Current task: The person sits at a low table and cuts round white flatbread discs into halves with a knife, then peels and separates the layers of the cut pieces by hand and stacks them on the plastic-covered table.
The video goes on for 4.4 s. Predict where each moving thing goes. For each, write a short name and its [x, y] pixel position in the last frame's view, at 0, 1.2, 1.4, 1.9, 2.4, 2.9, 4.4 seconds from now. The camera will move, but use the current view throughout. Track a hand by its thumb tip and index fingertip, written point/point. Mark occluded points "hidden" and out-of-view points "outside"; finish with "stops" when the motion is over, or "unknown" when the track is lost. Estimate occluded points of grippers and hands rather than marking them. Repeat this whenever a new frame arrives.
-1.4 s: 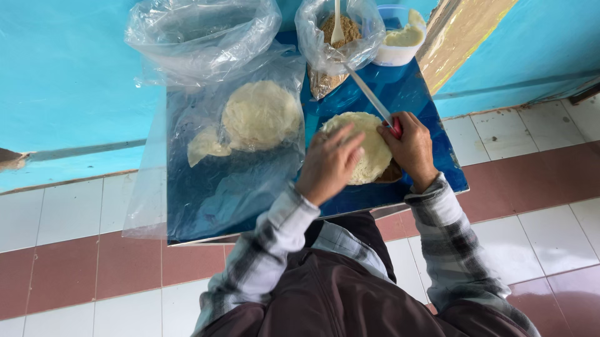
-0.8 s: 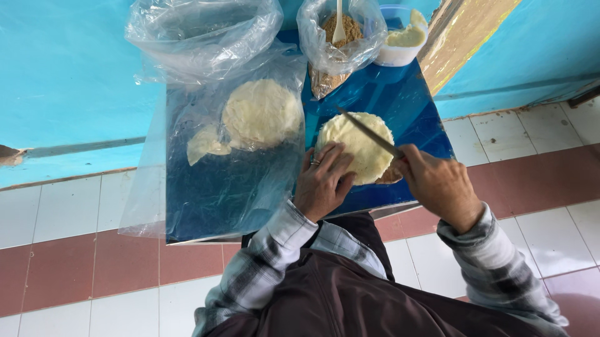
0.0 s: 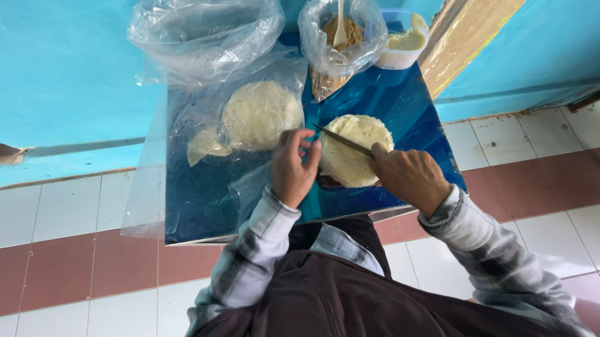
red-handled knife: [356, 148] [413, 152] [405, 148] [405, 150] [402, 140] [382, 145] [360, 160]
stack of white flatbread: [355, 151] [366, 162] [363, 162] stops
small brown wooden cutting board: [352, 169] [355, 180] stops
left hand: [317, 145]/[310, 138] [341, 154]/[318, 138] [339, 157]/[316, 142] [344, 161]/[318, 150] [341, 164]/[324, 151] [353, 183]/[351, 164] [347, 161]/[361, 137]
right hand: [372, 162]/[387, 161] [399, 167]/[406, 165] [391, 166]/[399, 163] [391, 161]/[394, 158] [381, 161]/[392, 149] [403, 178]/[402, 145] [378, 182]/[358, 144]

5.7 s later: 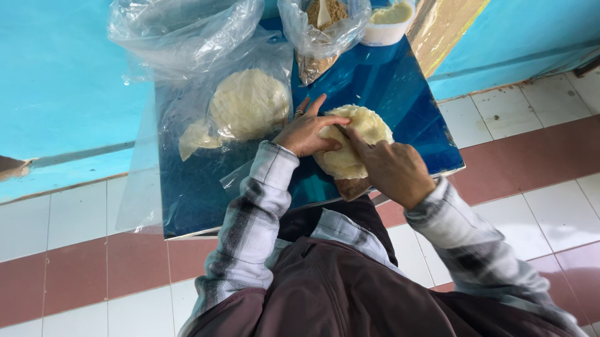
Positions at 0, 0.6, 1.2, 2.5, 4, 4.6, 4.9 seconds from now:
red-handled knife: [349, 136] [355, 140] [363, 148] [370, 160] [399, 156] [353, 132] [351, 133]
left hand: [337, 153]/[345, 122] [341, 150]/[350, 122] [331, 135]/[345, 115] [362, 169]/[368, 134] [354, 150]/[344, 122] [347, 156]/[341, 139] [344, 158]/[339, 142]
right hand: [369, 159]/[352, 122] [381, 171]/[362, 133] [402, 179]/[375, 144] [412, 194]/[385, 159] [429, 196]/[423, 158] [387, 157]/[366, 124] [383, 160]/[362, 128]

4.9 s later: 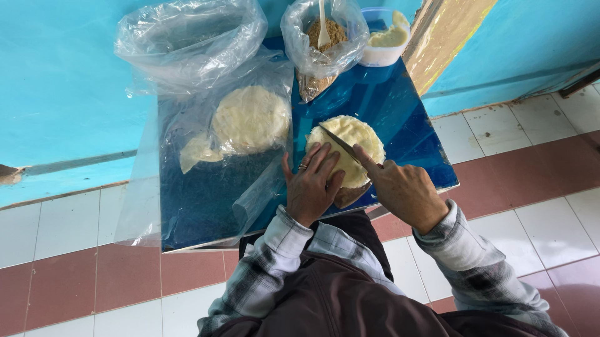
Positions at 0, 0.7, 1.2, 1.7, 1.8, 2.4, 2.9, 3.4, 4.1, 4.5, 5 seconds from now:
red-handled knife: [349, 149] [353, 155] [344, 150] [358, 158] [366, 166] [393, 196] [363, 152] [346, 149] [359, 158] [380, 184] [391, 166]
left hand: [342, 173]/[337, 157] [343, 156]/[352, 136] [335, 157]/[342, 136] [338, 158]/[344, 137] [339, 157]/[345, 136] [340, 157]/[346, 136] [332, 142]/[305, 131] [326, 144]/[305, 132] [352, 151]/[354, 136] [345, 153]/[354, 134] [336, 145]/[306, 129]
right hand: [380, 175]/[359, 144] [382, 183]/[361, 148] [362, 173]/[349, 137] [390, 189]/[368, 154] [408, 200]/[381, 164] [437, 228]/[407, 193] [391, 180]/[378, 149] [374, 174]/[355, 140] [386, 184]/[361, 153] [424, 218]/[394, 188] [422, 204]/[412, 167]

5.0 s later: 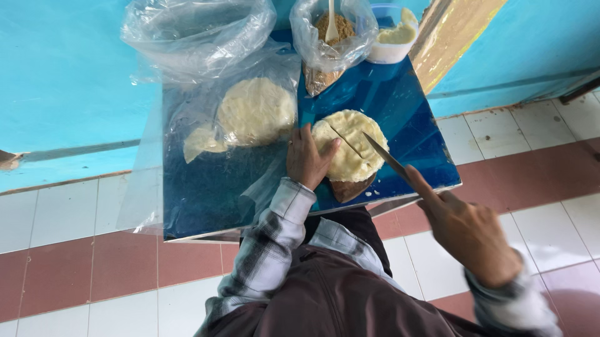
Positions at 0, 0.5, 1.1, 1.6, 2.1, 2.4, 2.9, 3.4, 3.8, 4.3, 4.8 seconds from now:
red-handled knife: [394, 164] [353, 145] [366, 159] [422, 194] [353, 148] [333, 131] [399, 196] [379, 153] [324, 137] [358, 159] [391, 165]
stack of white flatbread: [350, 146] [350, 146] [350, 146] [350, 146] [350, 146] [350, 146] [350, 146] [349, 147] [347, 146] [364, 141] [364, 141]
left hand: [339, 141]/[309, 124] [339, 143]/[312, 129] [337, 142]/[313, 130] [334, 144]/[313, 135] [330, 137]/[309, 128] [329, 139]/[307, 128] [326, 139]/[305, 125] [321, 144]/[304, 130] [319, 149]/[302, 138] [312, 161]/[299, 142] [318, 157]/[309, 136]
right hand: [423, 202]/[415, 165] [386, 170]/[365, 138] [415, 197]/[387, 162] [448, 237]/[441, 194] [385, 176]/[367, 145] [368, 157]/[343, 124] [448, 239]/[421, 199] [421, 185]/[396, 156] [358, 164]/[337, 130] [404, 190]/[379, 160] [415, 202]/[408, 167]

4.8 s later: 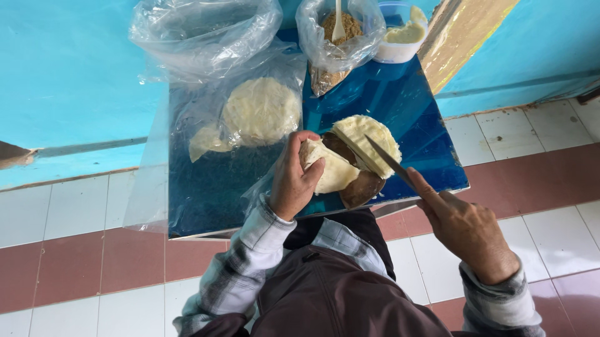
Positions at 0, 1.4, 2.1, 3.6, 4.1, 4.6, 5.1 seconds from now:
red-handled knife: [397, 167] [438, 169] [439, 156] [379, 157] [363, 161] [361, 161] [361, 156]
stack of white flatbread: [370, 143] [367, 146] [385, 129] [360, 151] stops
half-round flatbread stack: [327, 168] [202, 187] stops
left hand: [322, 158]/[314, 136] [354, 140]/[347, 122] [381, 129]/[364, 114] [348, 161]/[331, 146] [344, 166]/[323, 161] [347, 168]/[368, 151] [351, 178]/[368, 152]
right hand: [421, 204]/[414, 169] [449, 206]/[455, 168] [449, 191]/[455, 156] [393, 194]/[395, 160] [385, 197]/[378, 163] [393, 197]/[375, 161] [384, 201]/[370, 156]

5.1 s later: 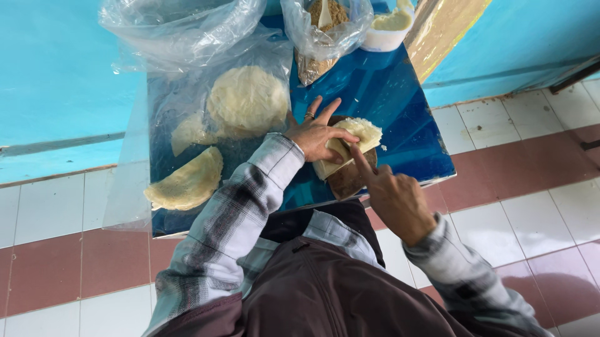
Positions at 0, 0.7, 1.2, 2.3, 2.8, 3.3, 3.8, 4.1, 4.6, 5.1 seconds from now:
red-handled knife: [350, 147] [348, 146] [350, 149] [371, 176] [373, 164] [361, 151] [344, 147] [361, 169] [435, 188] [417, 147]
stack of white flatbread: [349, 143] [349, 143] [349, 143] [349, 143] [349, 143] [349, 143] [349, 143] [349, 143] [378, 141] [367, 134]
quarter-round flatbread stack: hidden hidden hidden hidden hidden [329, 151] [324, 155] [323, 158] [358, 150] [352, 147]
left hand: [339, 169]/[356, 143] [339, 169]/[356, 142] [341, 165]/[356, 140] [341, 165]/[357, 141] [336, 150]/[314, 130] [333, 150]/[311, 143] [327, 154]/[311, 150] [328, 154]/[314, 150] [365, 146]/[381, 129] [360, 134]/[358, 116]
right hand: [373, 191]/[359, 147] [377, 188]/[358, 147] [377, 186]/[360, 147] [410, 215]/[389, 182] [397, 203]/[393, 167] [383, 188]/[378, 154] [378, 183]/[360, 149] [404, 209]/[382, 175] [445, 222]/[450, 187] [426, 172]/[428, 143]

